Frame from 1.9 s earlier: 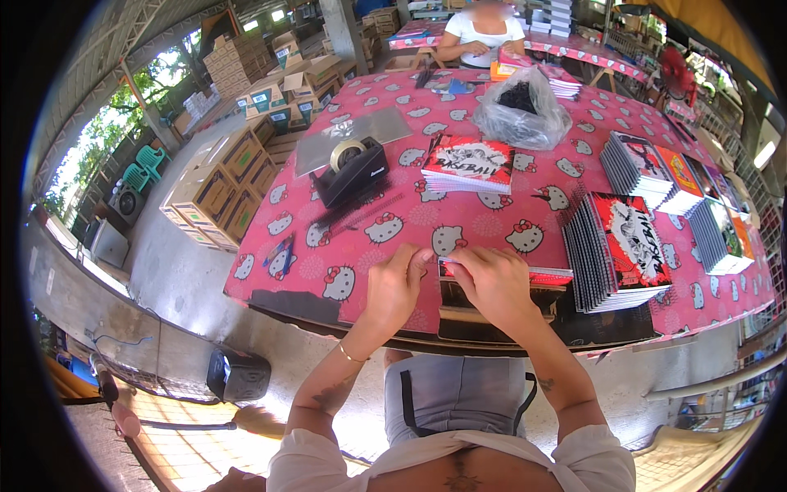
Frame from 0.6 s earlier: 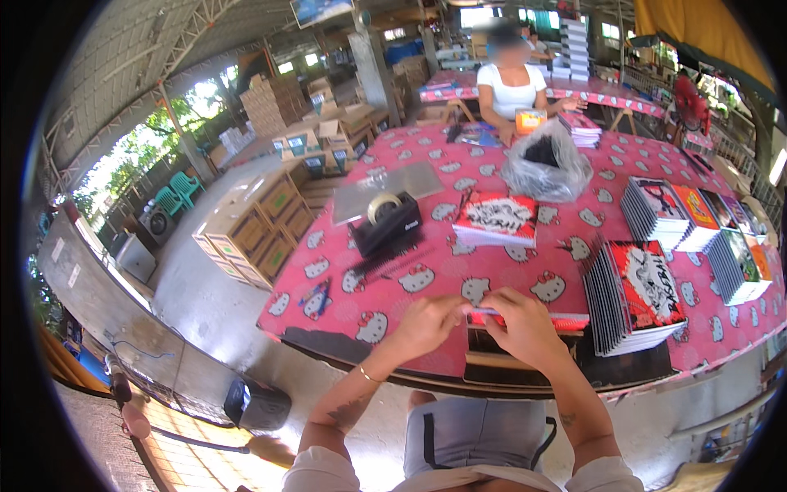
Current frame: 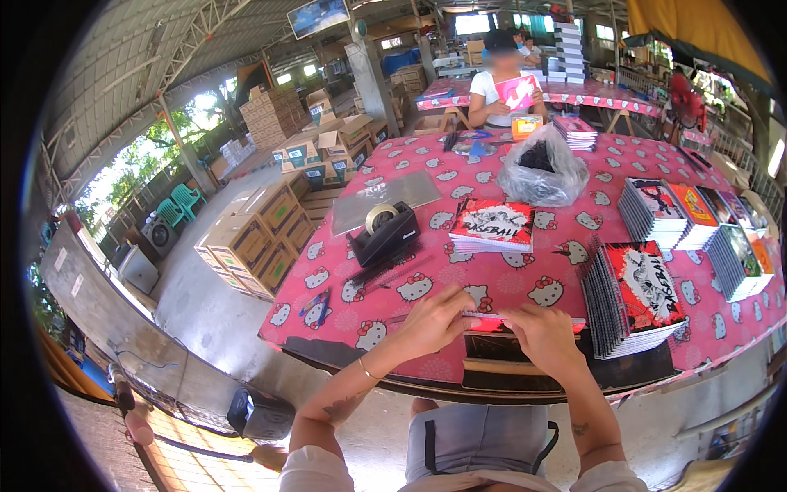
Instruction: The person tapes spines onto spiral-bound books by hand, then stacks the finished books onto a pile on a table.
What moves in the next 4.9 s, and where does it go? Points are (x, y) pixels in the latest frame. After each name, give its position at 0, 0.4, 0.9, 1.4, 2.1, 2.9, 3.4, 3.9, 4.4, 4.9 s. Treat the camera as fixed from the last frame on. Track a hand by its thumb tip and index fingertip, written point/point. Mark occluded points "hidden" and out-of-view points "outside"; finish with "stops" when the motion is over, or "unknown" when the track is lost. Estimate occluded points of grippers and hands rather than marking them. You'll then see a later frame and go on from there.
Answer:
red baseball notebook: (523, 323) (523, 324) (530, 329) (535, 327) (526, 325) (531, 327) (515, 329) (510, 329) (488, 324) (496, 322)
thin black spiral coil: (424, 316) (415, 320) (428, 317) (446, 314) (438, 307) (455, 316) (459, 313) (463, 314) (476, 314) (494, 316)
left hand: (475, 326)/(476, 307) (492, 334)/(469, 288) (496, 349)/(487, 299) (504, 343)/(496, 298) (500, 330)/(497, 303) (522, 362)/(514, 315) (521, 355)/(518, 315) (534, 351)/(522, 296) (539, 358)/(529, 303) (532, 329)/(529, 323)
right hand: (512, 326)/(503, 313) (509, 325)/(503, 314) (530, 329)/(525, 315) (525, 330)/(522, 318) (527, 330)/(523, 316) (525, 333)/(526, 305) (534, 341)/(536, 328) (529, 344)/(526, 329) (524, 340)/(521, 325) (552, 332)/(550, 319)

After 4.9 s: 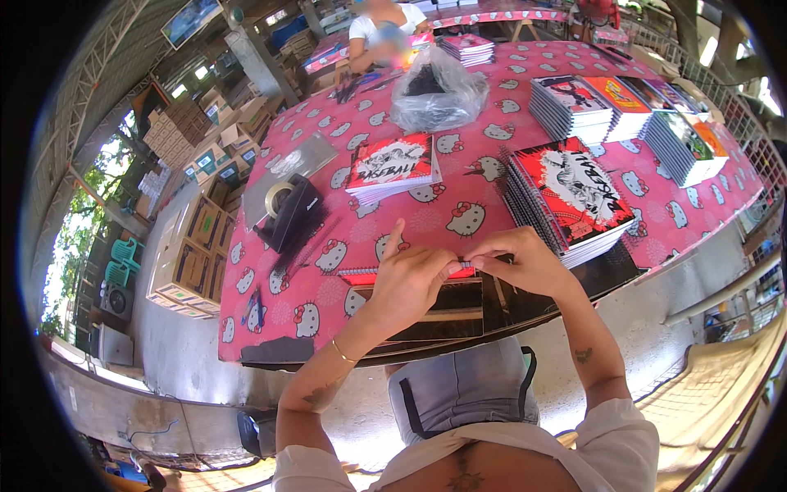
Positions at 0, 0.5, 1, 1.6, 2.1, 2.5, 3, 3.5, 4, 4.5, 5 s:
red baseball notebook: (408, 273) (441, 207) (620, 156) (571, 190) (562, 190) (571, 191) stops
red baseball notebook: (391, 162) (391, 162) (391, 162) (391, 162) (387, 159) (445, 185) (431, 245) (460, 260) (436, 265) (445, 261) (454, 257)
thin black spiral coil: (406, 267) (385, 184) (638, 156) hidden hidden hidden hidden hidden hidden hidden hidden
thin black spiral coil: hidden hidden hidden hidden hidden hidden hidden (325, 252) (339, 255) (363, 294) (361, 294)
left hand: (453, 269)/(448, 263) (435, 221)/(424, 194) (601, 125)/(635, 81) (562, 198)/(546, 177) (381, 188)/(386, 174) (393, 171)/(398, 156) (401, 261)/(411, 232) (364, 257)/(365, 248) (341, 257)/(335, 247) (369, 292)/(366, 279) (365, 285)/(363, 273)
right hand: (476, 267)/(470, 253) (457, 319)/(478, 240) (648, 170)/(636, 123) (589, 179)/(589, 155) (587, 183)/(589, 162) (491, 234)/(507, 183) (459, 267)/(458, 239) (487, 268)/(495, 242) (512, 253)/(501, 236) (390, 276)/(388, 267) (382, 275)/(386, 267)

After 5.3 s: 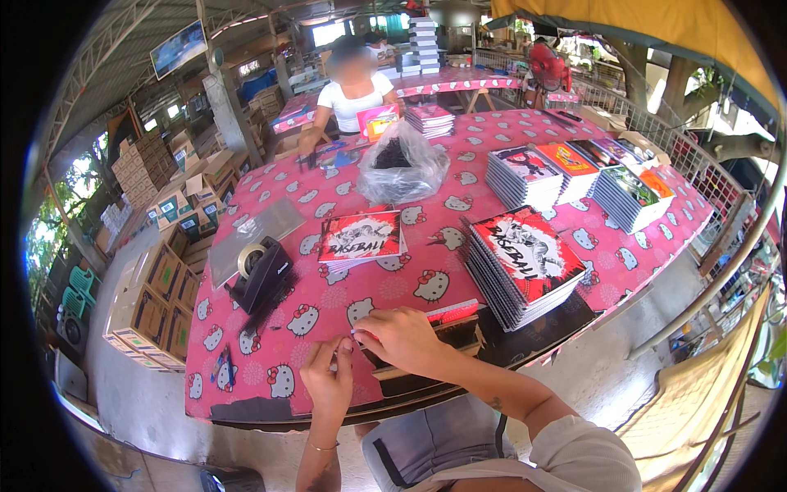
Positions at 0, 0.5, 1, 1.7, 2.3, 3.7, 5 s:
red baseball notebook: (427, 319) (424, 320) (424, 321) (421, 318) (424, 323) (416, 326) (383, 334)
thin black spiral coil: (337, 354) (336, 350) (336, 340) (340, 327) (357, 332) (396, 325) (373, 328)
left hand: (348, 344)/(346, 338) (346, 339)/(341, 340) (357, 343)/(352, 328) (381, 339)/(358, 314) (403, 358)/(365, 324) (415, 341)/(395, 302) (448, 371)/(417, 326)
right hand: (361, 335)/(363, 328) (361, 337)/(365, 331) (373, 339)/(368, 331) (401, 326)/(387, 317) (407, 331)/(393, 319) (438, 332)/(435, 317) (426, 337)/(419, 325)

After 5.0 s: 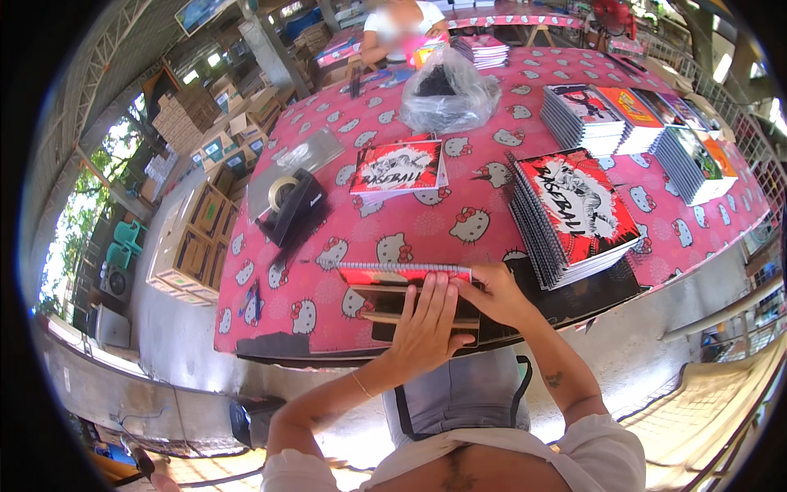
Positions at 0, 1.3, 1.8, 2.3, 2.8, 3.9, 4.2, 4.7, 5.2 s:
red baseball notebook: (406, 276) (563, 177) (594, 201) (577, 200) stops
red baseball notebook: (397, 167) (397, 167) (397, 167) (398, 162) (451, 251) (441, 263) (436, 265) (447, 260) (453, 259)
thin black spiral coil: hidden hidden hidden hidden hidden (300, 235) (315, 237) (348, 289) (350, 275)
left hand: (473, 324)/(447, 270) (574, 167)/(585, 96) (507, 122)/(499, 99) (371, 182)/(376, 168) (404, 241)/(419, 215) (314, 229)/(307, 220) (328, 235)/(322, 231) (362, 282)/(358, 270) (367, 273)/(363, 256)
right hand: (455, 283)/(449, 269) (568, 245)/(594, 179) (554, 245)/(572, 205) (529, 265)/(542, 213) (483, 276)/(490, 252) (466, 273)/(481, 238) (470, 262)/(502, 217) (390, 269)/(388, 261) (393, 272)/(388, 265)

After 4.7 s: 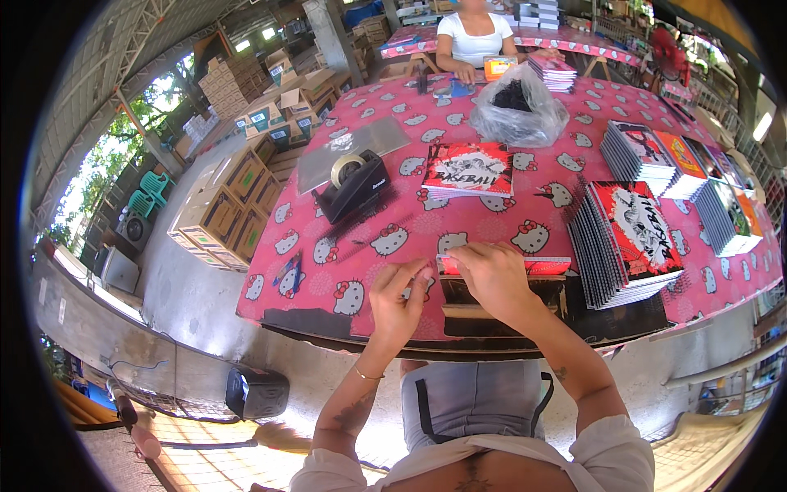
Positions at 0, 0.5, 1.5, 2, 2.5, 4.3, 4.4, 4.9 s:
red baseball notebook: (510, 266) (516, 266) (508, 271) (508, 271) (500, 279) (499, 275) (500, 276) (478, 276)
thin black spiral coil: (412, 278) (419, 263) (413, 260) (420, 259) (424, 266) (461, 268) stops
left hand: (428, 273)/(426, 260) (435, 265)/(436, 247) (468, 299)/(448, 258) (477, 305)/(455, 260) (492, 300)/(475, 247) (532, 276)/(517, 219) (531, 287)/(518, 231) (535, 303)/(525, 250)
right hand: (458, 265)/(458, 257) (461, 268)/(457, 261) (490, 271)/(481, 258) (489, 273)/(478, 257) (530, 288)/(515, 267) (532, 284)/(547, 262) (532, 286)/(546, 263) (536, 287)/(530, 276)

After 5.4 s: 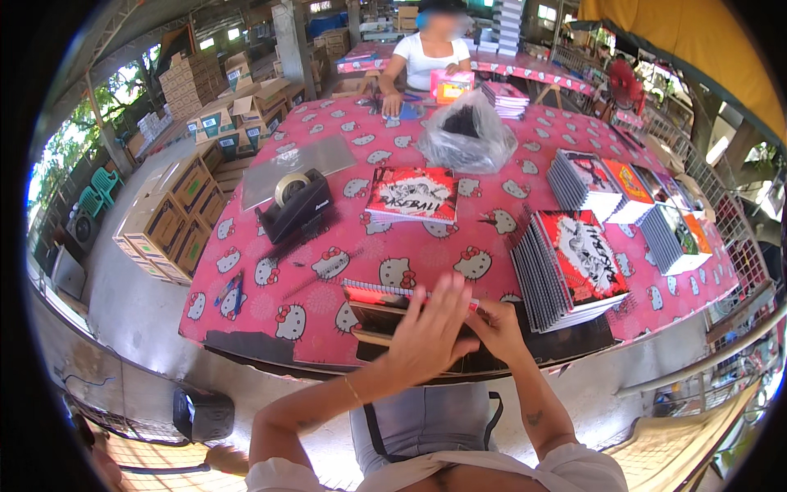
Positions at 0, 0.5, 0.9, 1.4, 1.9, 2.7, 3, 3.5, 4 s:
red baseball notebook: (408, 298) (405, 300) (404, 298) (403, 300) (597, 194) (580, 254) stops
red baseball notebook: (413, 194) (413, 194) (413, 194) (413, 194) (413, 194) (408, 189) (413, 191) (474, 255) (409, 303)
left hand: (471, 343)/(457, 288) (470, 353)/(457, 300) (454, 305)/(451, 296) (441, 307)/(446, 291) (554, 249)/(576, 241) (393, 221)/(401, 208) (394, 217)/(401, 205) (457, 224)/(475, 207) (396, 317)/(401, 289)
right hand: (460, 311)/(458, 303) (458, 311)/(457, 303) (473, 305)/(468, 297) (459, 302)/(465, 293) (612, 291)/(627, 269) (655, 325)/(667, 306) (514, 324)/(523, 296) (495, 295)/(512, 266) (441, 323)/(456, 282)

